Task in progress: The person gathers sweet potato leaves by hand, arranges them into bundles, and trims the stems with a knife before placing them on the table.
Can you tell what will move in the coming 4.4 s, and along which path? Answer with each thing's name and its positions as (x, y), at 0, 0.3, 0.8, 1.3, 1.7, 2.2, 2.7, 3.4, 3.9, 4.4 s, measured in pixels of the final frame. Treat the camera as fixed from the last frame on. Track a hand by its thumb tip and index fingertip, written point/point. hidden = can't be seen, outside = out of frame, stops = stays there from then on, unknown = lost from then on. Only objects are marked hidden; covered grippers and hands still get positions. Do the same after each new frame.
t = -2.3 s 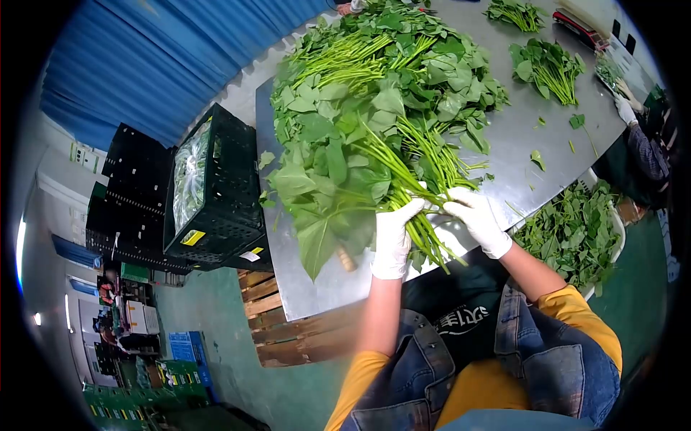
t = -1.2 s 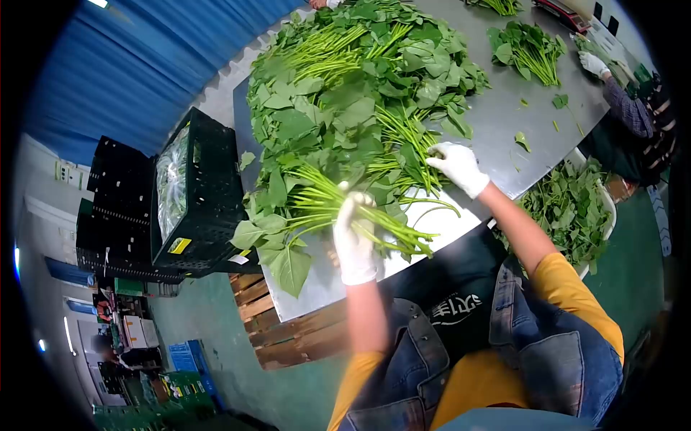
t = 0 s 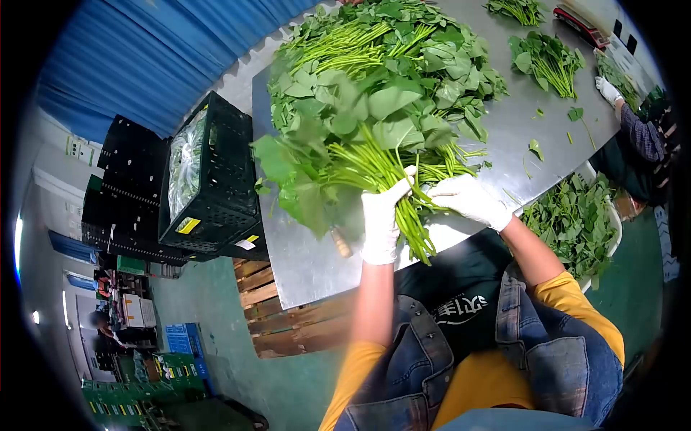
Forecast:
bundle of sweet potato leaves: (351, 170) (354, 178) (331, 178) (319, 191) (327, 199) (308, 221) (319, 187) (341, 178) (292, 215) (290, 234)
leafy sweet potato stem: hidden hidden hidden hidden hidden (405, 132) (423, 104) hidden hidden hidden
left hand: (413, 181)/(405, 177) (411, 177)/(401, 174) (376, 182)/(375, 174) (374, 197)/(368, 185) (360, 202)/(353, 187) (352, 212)/(344, 204) (372, 184)/(364, 176) (405, 181)/(397, 174) (334, 200)/(331, 187) (330, 222)/(321, 210)
right hand: (435, 203)/(428, 199) (433, 204)/(428, 189) (503, 167)/(490, 170) (506, 165)/(502, 167) (459, 170)/(451, 156) (430, 148)/(433, 144) (425, 186)/(421, 184) (426, 219)/(421, 214) (552, 164)/(534, 143) (422, 155)/(420, 149)

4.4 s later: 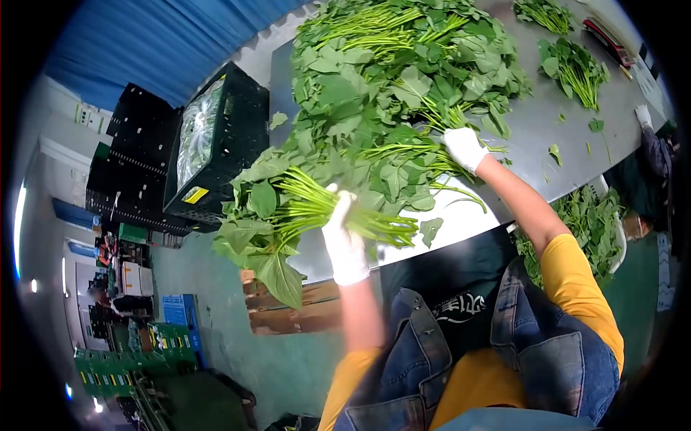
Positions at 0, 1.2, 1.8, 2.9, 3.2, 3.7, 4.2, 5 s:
bundle of sweet potato leaves: (304, 210) (331, 176) (343, 173) (312, 200) (324, 187) (336, 175) (329, 190) (340, 184)
leafy sweet potato stem: hidden hidden hidden (427, 102) (440, 72) hidden hidden hidden
left hand: (347, 202)/(339, 188) (384, 175)/(377, 164) (394, 197)/(390, 178) (351, 198)/(341, 187) (370, 187)/(364, 179) (392, 177)/(380, 167) (381, 179)/(376, 172) (367, 184)/(366, 173)
right hand: (444, 144)/(442, 138) (471, 169)/(463, 169) (437, 206)/(426, 200) (479, 131)/(469, 137) (459, 163)/(447, 170) (434, 201)/(427, 186) (490, 159)/(474, 155) (503, 158)/(497, 147)

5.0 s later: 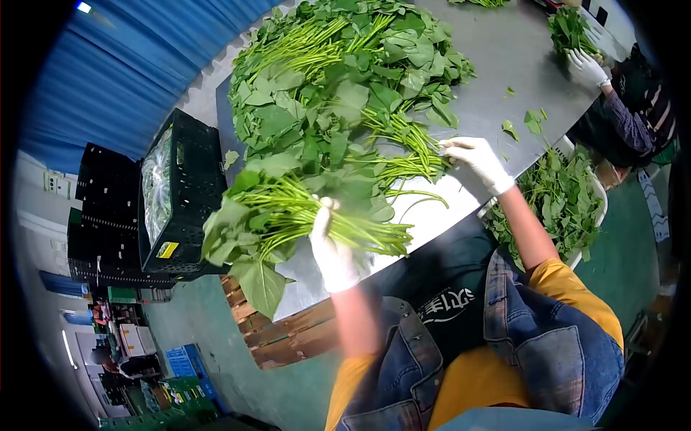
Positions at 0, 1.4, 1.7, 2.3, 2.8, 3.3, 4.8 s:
bundle of sweet potato leaves: (292, 218) (279, 221) (280, 211) (292, 204) (280, 205) (312, 195) (330, 186)
left hand: (318, 212)/(315, 200) (322, 216)/(309, 200) (330, 213)/(319, 201) (363, 209)/(347, 196) (324, 211)/(318, 197) (373, 207)/(359, 193) (398, 215)/(392, 199)
right hand: (453, 150)/(445, 141) (396, 206)/(383, 194) (392, 223)/(378, 211) (379, 196)/(369, 190) (572, 178)/(540, 163) (397, 201)/(393, 200) (442, 173)/(430, 160)

